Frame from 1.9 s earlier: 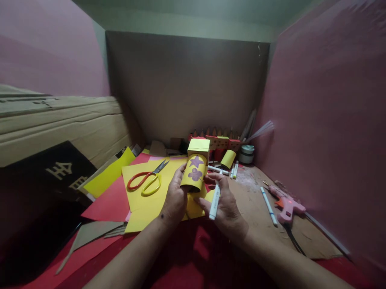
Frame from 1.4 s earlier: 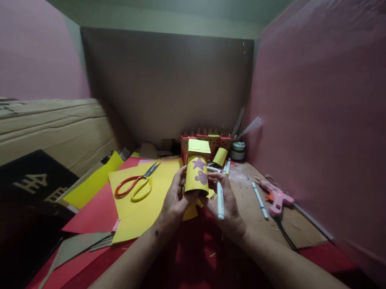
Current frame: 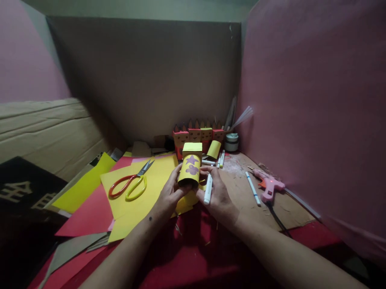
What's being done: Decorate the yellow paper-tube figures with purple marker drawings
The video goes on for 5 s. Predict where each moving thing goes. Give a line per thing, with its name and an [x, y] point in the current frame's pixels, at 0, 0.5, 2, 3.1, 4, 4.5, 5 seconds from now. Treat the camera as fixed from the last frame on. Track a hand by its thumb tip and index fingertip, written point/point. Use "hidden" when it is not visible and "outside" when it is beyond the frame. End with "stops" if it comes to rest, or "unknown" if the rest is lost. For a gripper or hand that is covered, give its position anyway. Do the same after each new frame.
yellow paper-tube figure with box head and purple drawings: [191, 168] hidden [217, 163] [220, 163] [220, 160] stops
white marker with purple tip: [209, 189] [229, 178] [234, 164] [240, 161] [265, 169] [274, 176] [214, 190]
right hand: [194, 190]/[199, 172] [212, 167]/[223, 160] [216, 159]/[235, 150] [234, 152]/[234, 156] [254, 152]/[252, 151] [255, 158]/[255, 158] [195, 187]/[194, 188]

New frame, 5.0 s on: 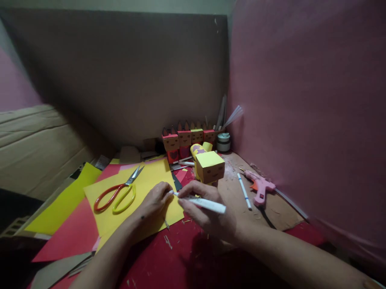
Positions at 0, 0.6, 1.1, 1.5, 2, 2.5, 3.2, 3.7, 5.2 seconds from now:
white marker with purple tip: [202, 203] [211, 199] [209, 199] [208, 201] [205, 200] [205, 198] [214, 202] [213, 200] [195, 185]
small white marker cap: [170, 193] [175, 192] [173, 185] [174, 187] [180, 191] [183, 195] [185, 197] [185, 197] hidden
left hand: [176, 192]/[172, 196] [179, 195]/[180, 193] [175, 184]/[175, 183] [177, 183]/[175, 185] [181, 186]/[182, 194] [187, 189]/[183, 196] [188, 197]/[181, 198] [189, 197]/[182, 197] [153, 180]/[149, 176]
right hand: [182, 201]/[181, 203] [192, 194]/[196, 199] [191, 193]/[195, 199] [191, 196]/[194, 197] [191, 198]/[192, 197] [190, 196]/[192, 200] [190, 204]/[193, 206] [188, 201]/[192, 202] [174, 237]/[180, 240]

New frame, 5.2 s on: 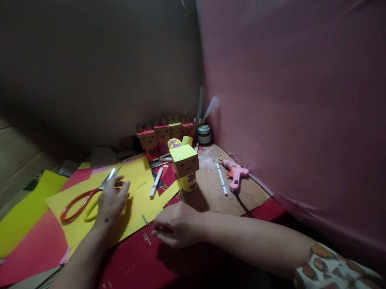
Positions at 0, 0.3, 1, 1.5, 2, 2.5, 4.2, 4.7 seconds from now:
white marker with purple tip: [156, 182] [156, 182] [163, 177] [142, 178] [146, 176] [147, 174] [169, 177] [169, 177]
scissors with red and yellow handles: [90, 199] [90, 199] [90, 199] [90, 199] [90, 199] [90, 199] [111, 188] [119, 190]
left hand: [129, 181]/[125, 178] [155, 185]/[153, 181] [163, 187]/[163, 186] [145, 183]/[146, 180] [150, 186]/[149, 183] [149, 181]/[148, 178] [115, 196]/[108, 191] [112, 195]/[107, 189]
right hand: [152, 234]/[158, 236] [173, 240]/[188, 244] [228, 198]/[233, 211] [198, 219]/[204, 230] [149, 246]/[163, 243] [153, 238]/[169, 239] [154, 225]/[172, 226] [156, 225]/[174, 226]

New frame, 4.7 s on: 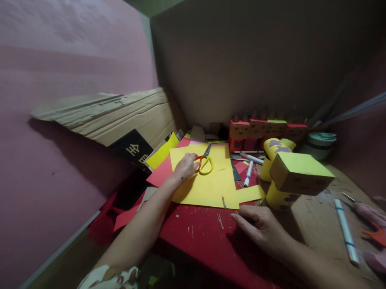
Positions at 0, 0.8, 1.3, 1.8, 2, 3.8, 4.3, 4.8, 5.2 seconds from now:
scissors with red and yellow handles: [204, 161] [202, 163] [202, 163] [202, 163] [202, 163] [180, 169] [162, 211] [176, 212] [184, 212]
small brown cardboard piece: [150, 193] [150, 193] [150, 193] [149, 186] [140, 191] [230, 183] [226, 176] [226, 179] [221, 184]
large yellow paper sheet: [206, 177] [206, 177] [197, 176] [193, 176] [186, 177] [196, 183] stops
large red paper sheet: [160, 173] [160, 173] [171, 167] [164, 168] [158, 173] [160, 180] stops
left hand: [198, 162]/[195, 157] [170, 184]/[172, 175] [167, 180]/[173, 158] [146, 195]/[157, 189] [138, 192]/[148, 184] [188, 177]/[186, 166] [175, 211]/[168, 186] [190, 200]/[185, 214] [194, 215]/[192, 218]
right hand: [233, 213]/[251, 228] [229, 224]/[233, 235] [187, 202]/[179, 190] [187, 197]/[178, 184] [181, 207]/[177, 198] [230, 191]/[230, 184] [229, 178]/[226, 175] [228, 180]/[226, 176] [225, 188]/[221, 182]

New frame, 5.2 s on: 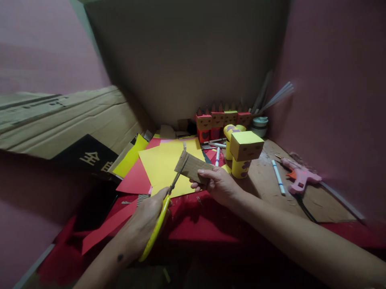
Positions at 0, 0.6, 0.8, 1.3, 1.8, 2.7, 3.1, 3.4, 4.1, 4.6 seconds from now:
scissors with red and yellow handles: [165, 205] [168, 204] [170, 202] [147, 235] [132, 223] [171, 205] [175, 203] stops
small brown cardboard piece: [193, 168] [193, 172] [192, 173] [172, 197] [183, 195] [197, 169] [198, 172] [199, 172] [198, 175] [196, 176]
left hand: [174, 204]/[173, 208] [171, 210]/[172, 207] [175, 208]/[172, 210] [159, 234]/[155, 249] [159, 211]/[151, 198] [182, 204]/[178, 201] [177, 206]/[182, 201] [174, 210]/[180, 210] [171, 219]/[177, 213] [175, 207]/[176, 211]

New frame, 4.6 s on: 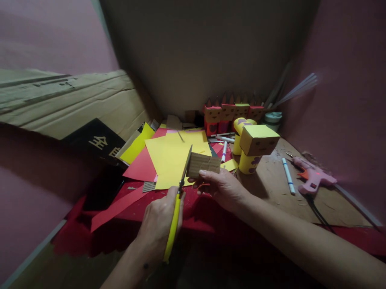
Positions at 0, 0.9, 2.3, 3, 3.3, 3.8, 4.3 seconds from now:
scissors with red and yellow handles: [179, 195] [166, 179] [169, 189] [184, 186] stops
small brown cardboard piece: [204, 167] [195, 167] [205, 149] [201, 150] stops
left hand: [180, 196]/[180, 200] [196, 177]/[187, 167] [170, 201]/[174, 190] [183, 192]/[190, 189] [189, 188]/[191, 191] [186, 188]/[190, 188] [181, 187]/[188, 192]
right hand: [198, 171]/[194, 169] [198, 182]/[197, 180] [207, 156]/[208, 155] [203, 158]/[203, 159] stops

